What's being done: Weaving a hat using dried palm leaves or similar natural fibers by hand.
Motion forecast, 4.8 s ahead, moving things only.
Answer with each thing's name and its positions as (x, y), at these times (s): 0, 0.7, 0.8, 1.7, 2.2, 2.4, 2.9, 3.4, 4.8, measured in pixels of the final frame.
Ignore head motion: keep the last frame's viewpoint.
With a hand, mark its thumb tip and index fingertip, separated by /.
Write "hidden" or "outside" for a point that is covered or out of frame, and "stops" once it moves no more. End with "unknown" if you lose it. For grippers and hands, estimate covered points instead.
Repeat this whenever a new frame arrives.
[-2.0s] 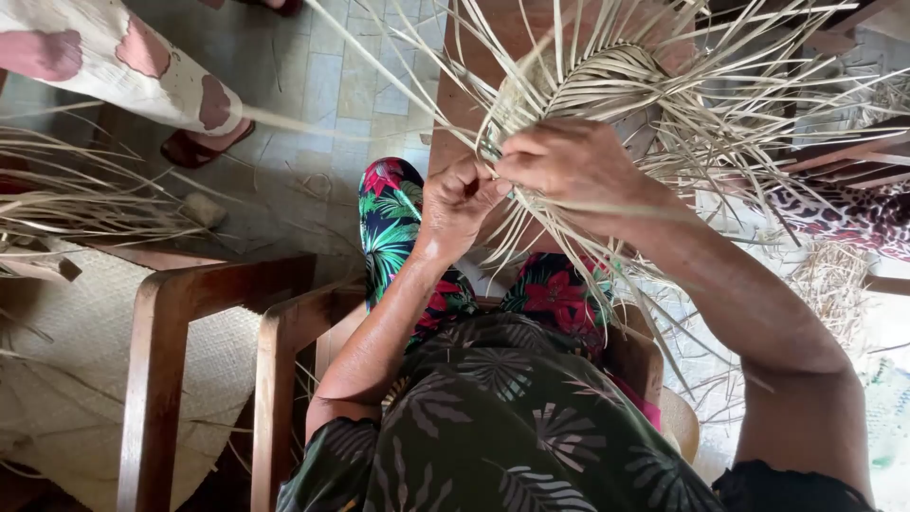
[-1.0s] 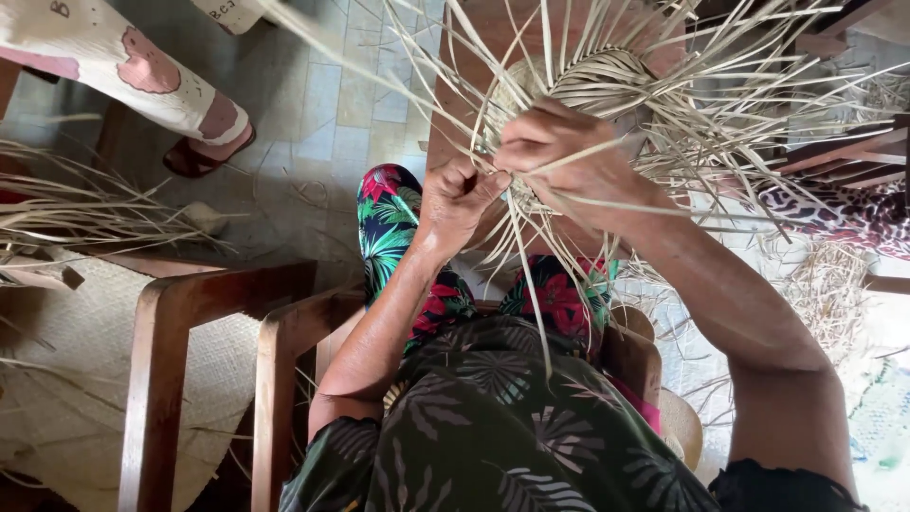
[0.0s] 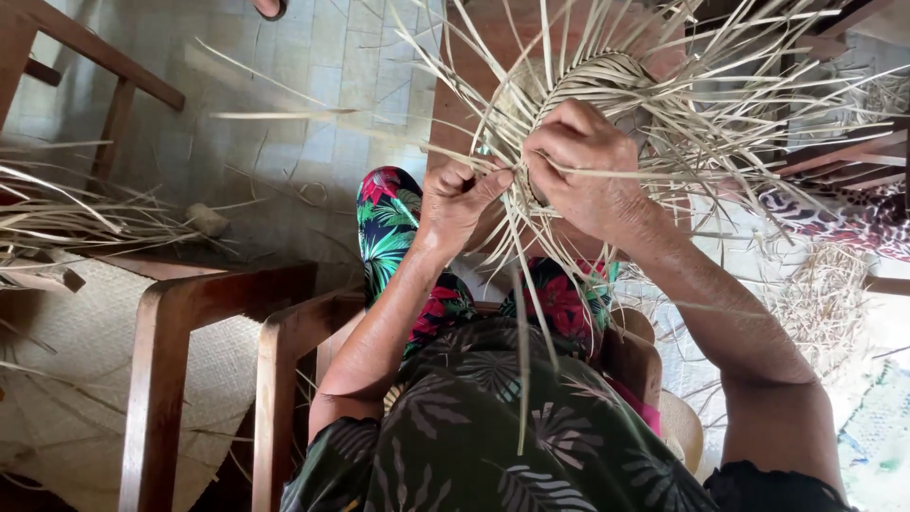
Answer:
left hand: (514, 177)/(498, 188) (511, 176)/(480, 196) (515, 178)/(506, 183) (520, 168)/(505, 184) (524, 163)/(521, 151) (519, 165)/(513, 161) (509, 163)/(505, 179) (525, 168)/(511, 164) (516, 166)/(508, 161)
right hand: (532, 152)/(533, 155) (499, 129)/(510, 139) (501, 124)/(509, 142) (523, 136)/(539, 154) (514, 157)/(521, 159) (528, 152)/(520, 148) (533, 197)/(539, 210) (557, 150)/(568, 159) (524, 160)/(507, 140)

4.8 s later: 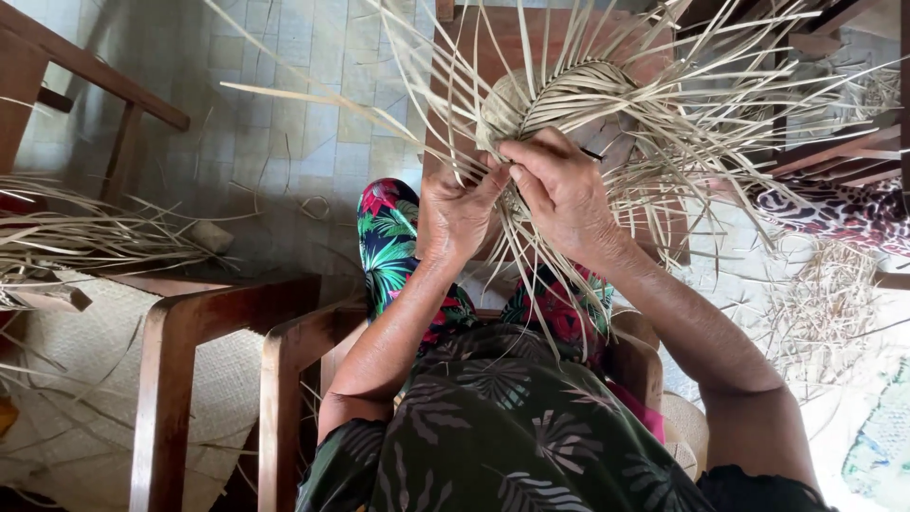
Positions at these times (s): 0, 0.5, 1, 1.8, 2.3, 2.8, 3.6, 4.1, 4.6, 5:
left hand: (507, 173)/(499, 168) (506, 161)/(503, 184) (483, 194)/(478, 200) (478, 201)/(476, 193) (478, 193)/(479, 203) (473, 199)/(475, 215) (486, 181)/(475, 200) (488, 189)/(488, 198) (485, 184)/(485, 193) (499, 191)/(486, 199)
right hand: (514, 166)/(496, 147) (495, 213)/(497, 213) (468, 245)/(456, 237) (570, 139)/(541, 88) (455, 194)/(464, 191) (453, 192)/(469, 196) (484, 177)/(457, 167) (494, 202)/(490, 194) (481, 175)/(491, 179) (489, 182)/(494, 180)

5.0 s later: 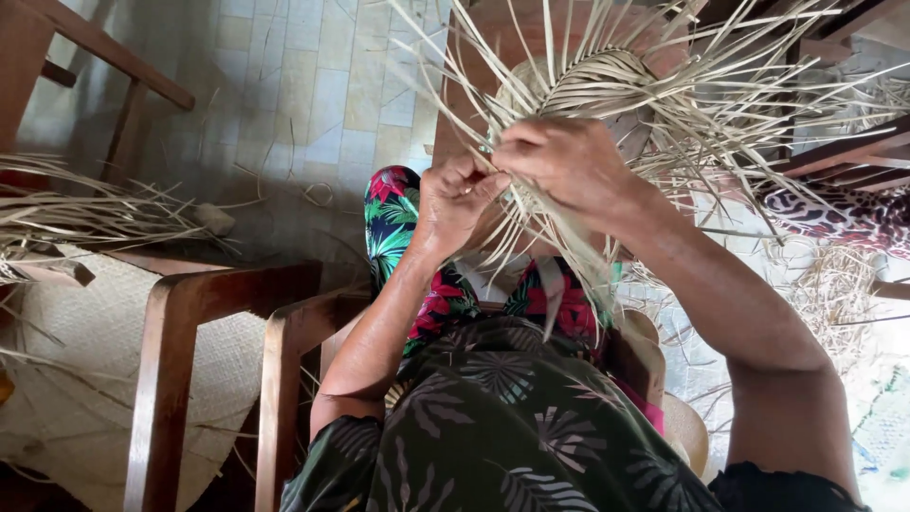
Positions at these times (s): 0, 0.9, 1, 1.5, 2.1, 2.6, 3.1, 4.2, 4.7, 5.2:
left hand: (509, 180)/(496, 187) (517, 167)/(495, 194) (511, 163)/(493, 181) (505, 174)/(502, 185) (506, 179)/(502, 172) (513, 162)/(517, 163) (522, 158)/(514, 169) (521, 148)/(520, 150) (521, 152)/(495, 176) (529, 162)/(520, 156)
right hand: (500, 169)/(505, 169) (480, 135)/(492, 140) (496, 150)/(504, 136) (532, 156)/(536, 161) (530, 146)/(533, 155) (508, 155)/(506, 144) (529, 189)/(525, 188) (518, 141)/(521, 145) (503, 125)/(516, 122) (554, 179)/(533, 153)

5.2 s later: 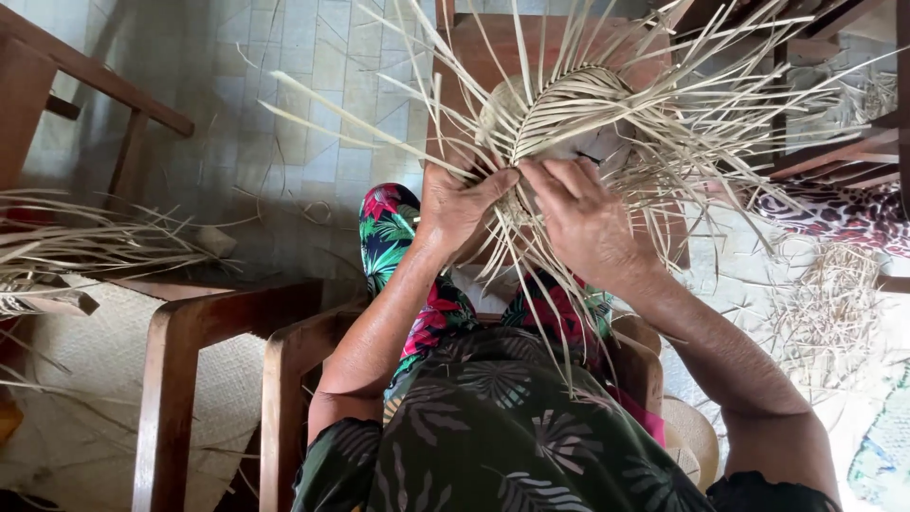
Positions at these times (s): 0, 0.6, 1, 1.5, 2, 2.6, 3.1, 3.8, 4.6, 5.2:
left hand: (515, 174)/(506, 168) (515, 175)/(503, 174) (514, 179)/(499, 174) (493, 162)/(497, 162) (426, 75)/(426, 81) (481, 202)/(477, 219) (492, 194)/(485, 198) (485, 202)/(481, 202) (490, 199)/(485, 208) (482, 193)/(478, 202)
right hand: (541, 190)/(519, 165) (562, 159)/(561, 144) (535, 186)/(549, 191) (460, 242)/(482, 188) (522, 218)/(514, 209) (531, 214)/(512, 208) (525, 219)/(519, 214) (471, 196)/(468, 191) (499, 222)/(500, 229) (503, 217)/(508, 211)

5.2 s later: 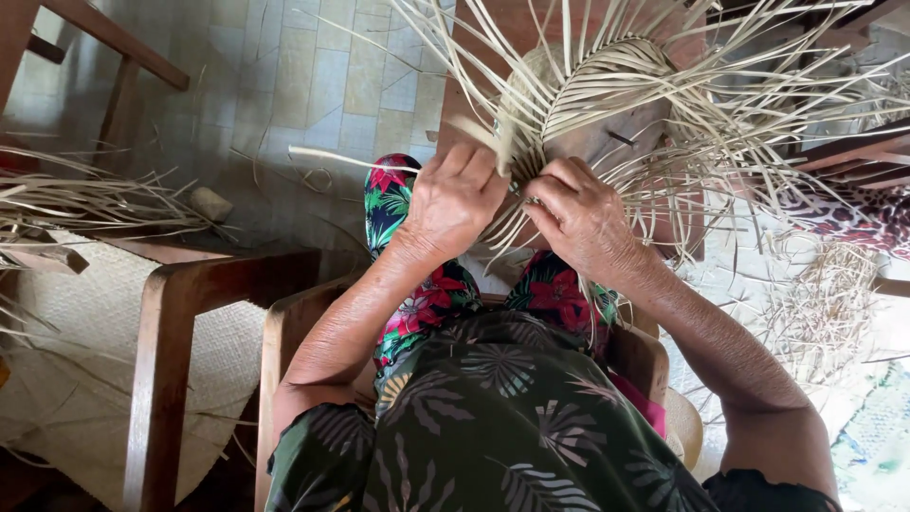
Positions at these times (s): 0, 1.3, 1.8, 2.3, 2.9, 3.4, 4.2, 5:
partly woven palm-leaf hat: (590, 102) (558, 121) (562, 118) (598, 93) (605, 98) (605, 121) stops
left hand: (502, 173)/(497, 182) (527, 158)/(516, 163) (538, 158)/(526, 164) (544, 149)/(534, 155) (465, 194)/(432, 164) (331, 452)/(338, 456) (316, 400)/(324, 405) (367, 376)/(369, 371)
right hand: (522, 200)/(528, 194) (733, 225)/(733, 242) (620, 139)/(634, 161) (627, 126)/(617, 134) (588, 201)/(582, 197) (543, 278)/(538, 271) (529, 287)/(522, 283) (415, 357)/(376, 343)

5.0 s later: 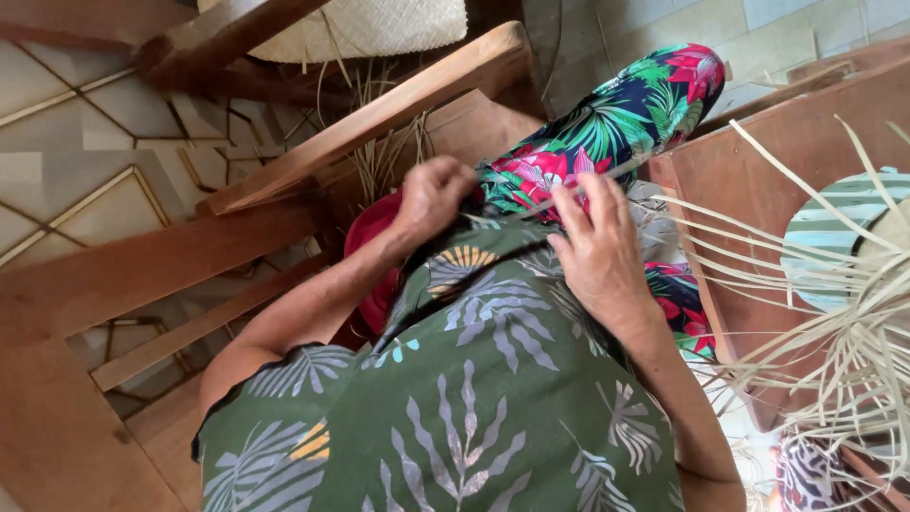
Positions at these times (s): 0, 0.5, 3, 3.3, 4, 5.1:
thin dried palm strip: (547, 203) (581, 159) stops
thin dried palm strip: hidden hidden (850, 348) (770, 41) hidden hidden
left hand: (473, 179)/(477, 178) (433, 95)/(429, 98) (796, 229)/(792, 243) (750, 74)/(754, 76) (855, 38)/(864, 34) (413, 245)/(394, 250)
right hand: (549, 230)/(552, 184) (565, 248)/(563, 221) outside outside outside (668, 418)/(661, 383)

